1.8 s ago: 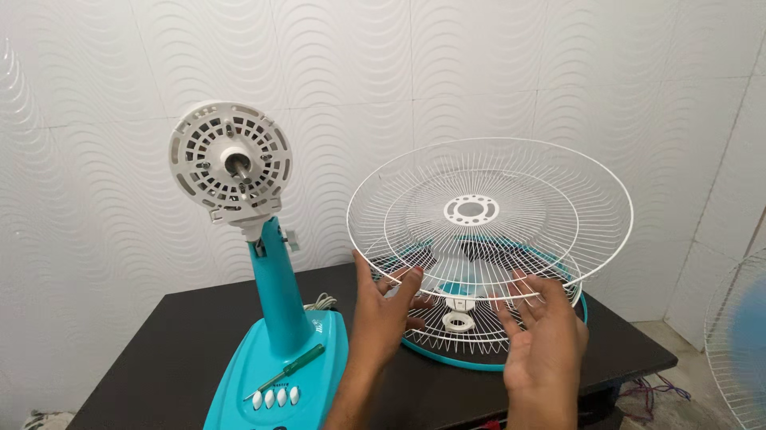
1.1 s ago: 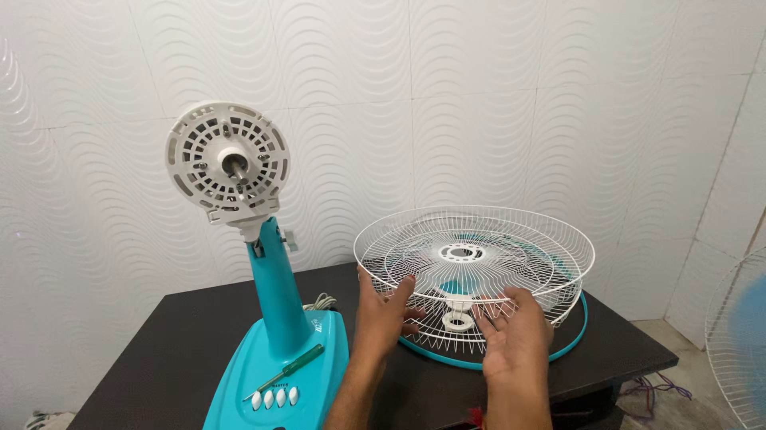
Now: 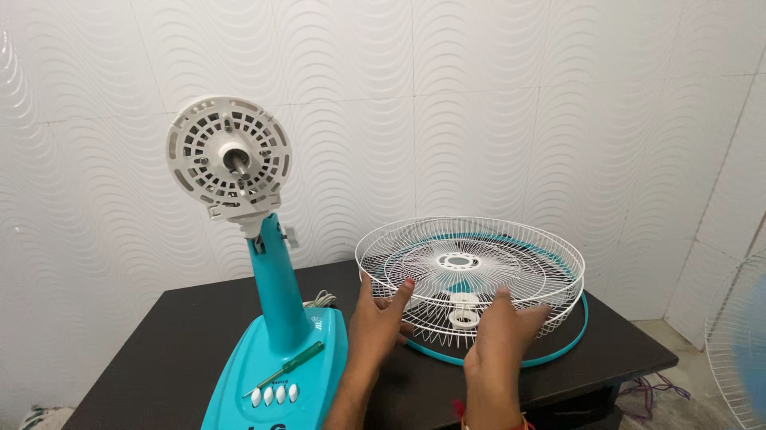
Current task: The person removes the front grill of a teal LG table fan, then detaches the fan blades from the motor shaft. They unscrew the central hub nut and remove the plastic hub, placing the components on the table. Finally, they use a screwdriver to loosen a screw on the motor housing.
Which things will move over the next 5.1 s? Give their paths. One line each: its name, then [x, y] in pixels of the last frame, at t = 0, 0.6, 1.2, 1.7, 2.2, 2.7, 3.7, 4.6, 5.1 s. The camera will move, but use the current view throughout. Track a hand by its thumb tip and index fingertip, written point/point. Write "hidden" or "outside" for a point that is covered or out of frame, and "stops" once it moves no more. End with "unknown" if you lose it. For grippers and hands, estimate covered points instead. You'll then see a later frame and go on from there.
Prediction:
green-handled screwdriver: [288, 367] [288, 367] [288, 367] [288, 367] [288, 367] [288, 367] [275, 369] [310, 274] [291, 262]
left hand: [411, 283]/[359, 273] [400, 291]/[363, 284] [405, 301]/[388, 288] [407, 299]/[378, 289] [386, 300]/[365, 289] [300, 299]/[298, 295] [261, 309]/[241, 291] [285, 260]/[268, 263] [289, 264]/[272, 269]
right hand: [499, 295]/[541, 312] [499, 286]/[552, 295] [498, 286]/[554, 303] [499, 281]/[561, 298] [468, 276]/[498, 252] [382, 295]/[371, 277] [291, 375]/[294, 361] [337, 280]/[347, 265] [332, 276]/[347, 257]

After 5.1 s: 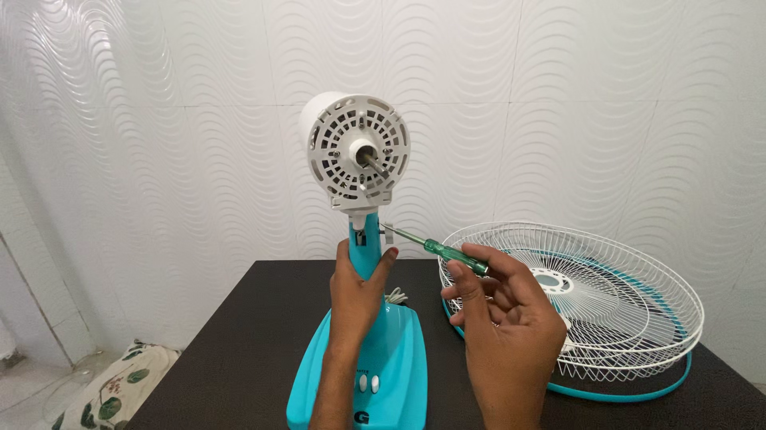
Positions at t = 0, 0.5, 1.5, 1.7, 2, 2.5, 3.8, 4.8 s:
green-handled screwdriver: [438, 248] [441, 245] [432, 238] [431, 232] [425, 234] [415, 241] [424, 237] [424, 236]
teal table fan body with white motor: [365, 262] [372, 272] stops
left hand: [395, 250]/[375, 252] [404, 262]/[377, 255] [377, 245]/[313, 210] [365, 228]/[315, 191] [354, 227]/[323, 195] [349, 227]/[347, 208] [357, 233]/[357, 233] [355, 234]/[361, 234]
right hand: [456, 268]/[469, 251] [461, 269]/[477, 246] [447, 273]/[465, 242] [446, 263]/[465, 233] [437, 267]/[455, 234] [432, 270]/[460, 248] [444, 270]/[466, 250] [438, 262]/[455, 241]

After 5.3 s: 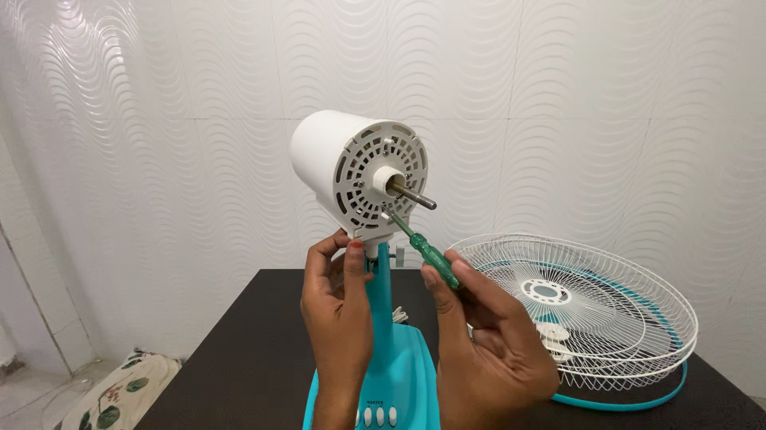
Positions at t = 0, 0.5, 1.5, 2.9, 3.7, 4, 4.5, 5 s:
green-handled screwdriver: [425, 248] [421, 246] [427, 245] [435, 246] [494, 276] [468, 284] [436, 292] [423, 297]
left hand: [355, 246]/[358, 242] [357, 247]/[359, 241] [360, 252]/[361, 244] [364, 253]/[361, 243] [400, 269]/[366, 263] [391, 278]/[370, 261] [388, 283]/[367, 269] [400, 283]/[373, 270]
right hand: [436, 285]/[456, 266] [437, 285]/[451, 263] [451, 279]/[457, 256] [456, 277]/[478, 253] [541, 272]/[547, 254] [484, 257]/[478, 237] [406, 269]/[407, 259] [395, 282]/[401, 261]

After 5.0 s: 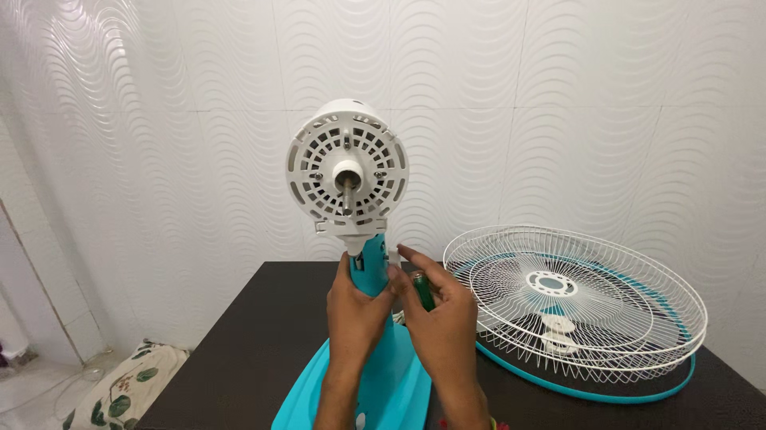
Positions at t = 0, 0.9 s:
green-handled screwdriver: [423, 289] [435, 333]
right hand: [393, 273]/[400, 251] [437, 349]/[442, 334]

